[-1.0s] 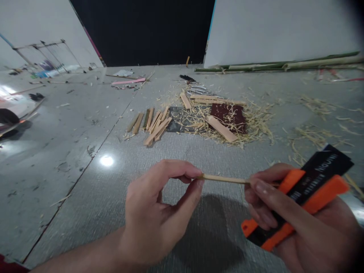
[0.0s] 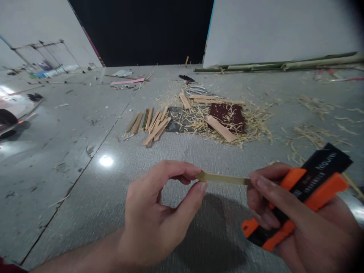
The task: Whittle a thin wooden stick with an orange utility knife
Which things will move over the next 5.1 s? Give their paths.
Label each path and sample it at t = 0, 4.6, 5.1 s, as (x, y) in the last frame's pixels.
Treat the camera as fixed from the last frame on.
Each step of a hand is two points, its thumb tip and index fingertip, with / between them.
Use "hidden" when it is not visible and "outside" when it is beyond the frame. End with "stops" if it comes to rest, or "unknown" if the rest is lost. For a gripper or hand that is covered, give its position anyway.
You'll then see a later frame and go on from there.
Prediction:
thin wooden stick: (232, 180) (198, 217) (201, 209)
left hand: (194, 184)/(198, 173) (175, 239)/(187, 236) (181, 222)/(187, 219)

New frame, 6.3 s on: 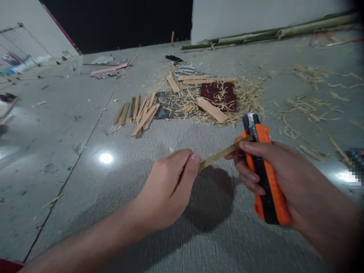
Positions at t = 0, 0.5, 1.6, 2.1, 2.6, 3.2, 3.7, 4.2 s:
thin wooden stick: (222, 154) (210, 142) (218, 153) (225, 153) (219, 143) (222, 146) (212, 144) (218, 145)
orange and black utility knife: (264, 172) (237, 156) (277, 159) (278, 168) (272, 175) (235, 184) (260, 158) (234, 187)
left hand: (197, 156)/(191, 180) (185, 146)/(182, 173) (197, 154)/(188, 187) (203, 168)/(204, 161) (198, 162)/(197, 163) (196, 167)/(198, 168) (192, 165)/(193, 167) (192, 166)/(196, 168)
right hand: (234, 141)/(236, 162) (233, 154)/(230, 167) (262, 119)/(248, 138) (245, 132)/(245, 149) (257, 144)/(235, 159) (208, 181)/(220, 190) (235, 145)/(248, 170) (207, 176)/(227, 197)

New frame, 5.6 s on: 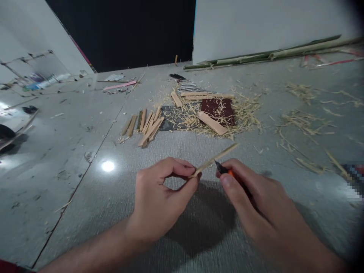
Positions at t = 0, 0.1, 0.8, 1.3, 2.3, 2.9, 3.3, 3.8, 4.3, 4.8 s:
thin wooden stick: (214, 160) (216, 160) (221, 157) (218, 159) (221, 165) (217, 161) (219, 161) (212, 157) (228, 167) (224, 166)
orange and black utility knife: (234, 180) (240, 180) (248, 192) (233, 200) (267, 186) (233, 197) (234, 200) (227, 193) (269, 187) (269, 188)
left hand: (193, 174)/(195, 177) (195, 175)/(196, 178) (198, 175)/(204, 178) (197, 177)/(204, 187) (197, 182)/(198, 188) (195, 177)/(200, 184) (196, 179)/(201, 188) (197, 178)/(204, 188) (203, 187)/(209, 194) (201, 178)/(206, 179)
right hand: (218, 175)/(225, 193) (217, 171)/(222, 185) (231, 171)/(223, 186) (209, 191)/(222, 209) (236, 153)/(236, 167) (210, 191)/(216, 201) (210, 192)/(220, 206) (212, 179)/(222, 188) (237, 151)/(234, 167) (237, 152)/(235, 168)

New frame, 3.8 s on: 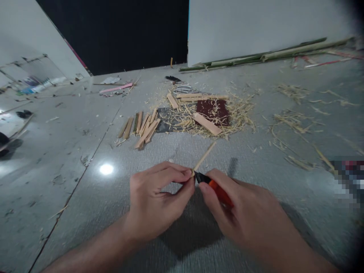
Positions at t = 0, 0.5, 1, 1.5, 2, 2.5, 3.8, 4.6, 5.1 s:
thin wooden stick: (204, 157) (220, 167) (216, 166) (213, 161) (210, 159) (206, 162) (214, 171) (222, 179) (206, 181)
orange and black utility knife: (220, 192) (259, 185) (258, 186) (259, 185) (228, 198) (233, 190) hidden (271, 184) (251, 192)
left hand: (191, 179)/(197, 188) (196, 187)/(201, 193) (194, 178)/(199, 179) (192, 175)/(193, 179) (188, 174)/(194, 178) (192, 181)/(196, 189) (193, 191)/(196, 198) (205, 203)/(214, 178) (205, 180)/(199, 209)
right hand: (206, 179)/(216, 187) (229, 151)/(227, 166) (228, 152)/(228, 167) (246, 154)/(230, 169) (205, 192)/(211, 199) (212, 179)/(219, 191) (227, 153)/(238, 170) (239, 152)/(237, 161) (212, 172)/(212, 179)

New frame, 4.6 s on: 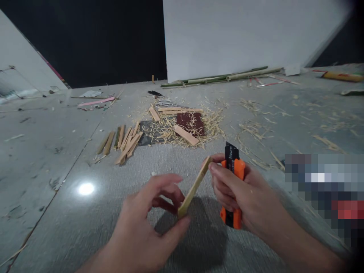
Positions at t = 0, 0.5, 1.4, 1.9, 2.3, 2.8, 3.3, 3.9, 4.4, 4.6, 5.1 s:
thin wooden stick: (195, 187) (183, 191) (173, 201) (173, 202) (167, 191) (166, 180) (165, 178) (163, 180) (164, 179) (161, 179) (165, 176)
orange and black utility knife: (233, 187) (218, 196) (206, 189) (207, 197) (201, 184) (210, 165) (205, 190) (199, 192) (194, 188) (213, 168) (202, 179)
left hand: (182, 213)/(187, 187) (181, 190)/(178, 220) (177, 182)/(176, 217) (177, 179)/(175, 218) (174, 171)/(173, 200) (174, 173)/(173, 200) (173, 176)/(172, 196) (174, 183)/(164, 201) (174, 176)/(163, 200) (173, 176)/(160, 201) (171, 175)/(170, 195)
right hand: (206, 161)/(209, 168) (187, 182)/(189, 188) (192, 190)/(192, 200) (188, 192)/(190, 198) (182, 181)/(191, 183) (199, 161)/(203, 172) (189, 188)/(188, 175) (185, 192)/(178, 174) (185, 190)/(182, 171) (199, 171)/(204, 153) (190, 181)/(191, 178)

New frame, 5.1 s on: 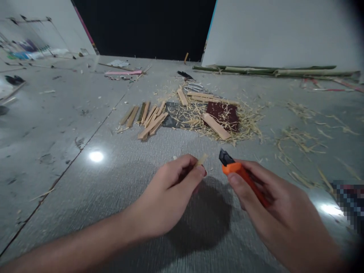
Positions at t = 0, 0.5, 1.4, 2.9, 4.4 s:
thin wooden stick: (198, 164) (201, 165) (192, 169) (198, 179) (195, 175)
orange and black utility knife: (243, 179) (240, 192) (245, 157) (286, 147) (238, 194)
left hand: (206, 165)/(199, 185) (206, 168)/(200, 185) (215, 177)/(198, 194) (227, 190)/(197, 205) (209, 181)/(192, 201)
right hand: (229, 177)/(225, 174) (219, 187)/(213, 173) (242, 159)/(237, 165) (258, 168)/(242, 159) (217, 190)/(221, 196)

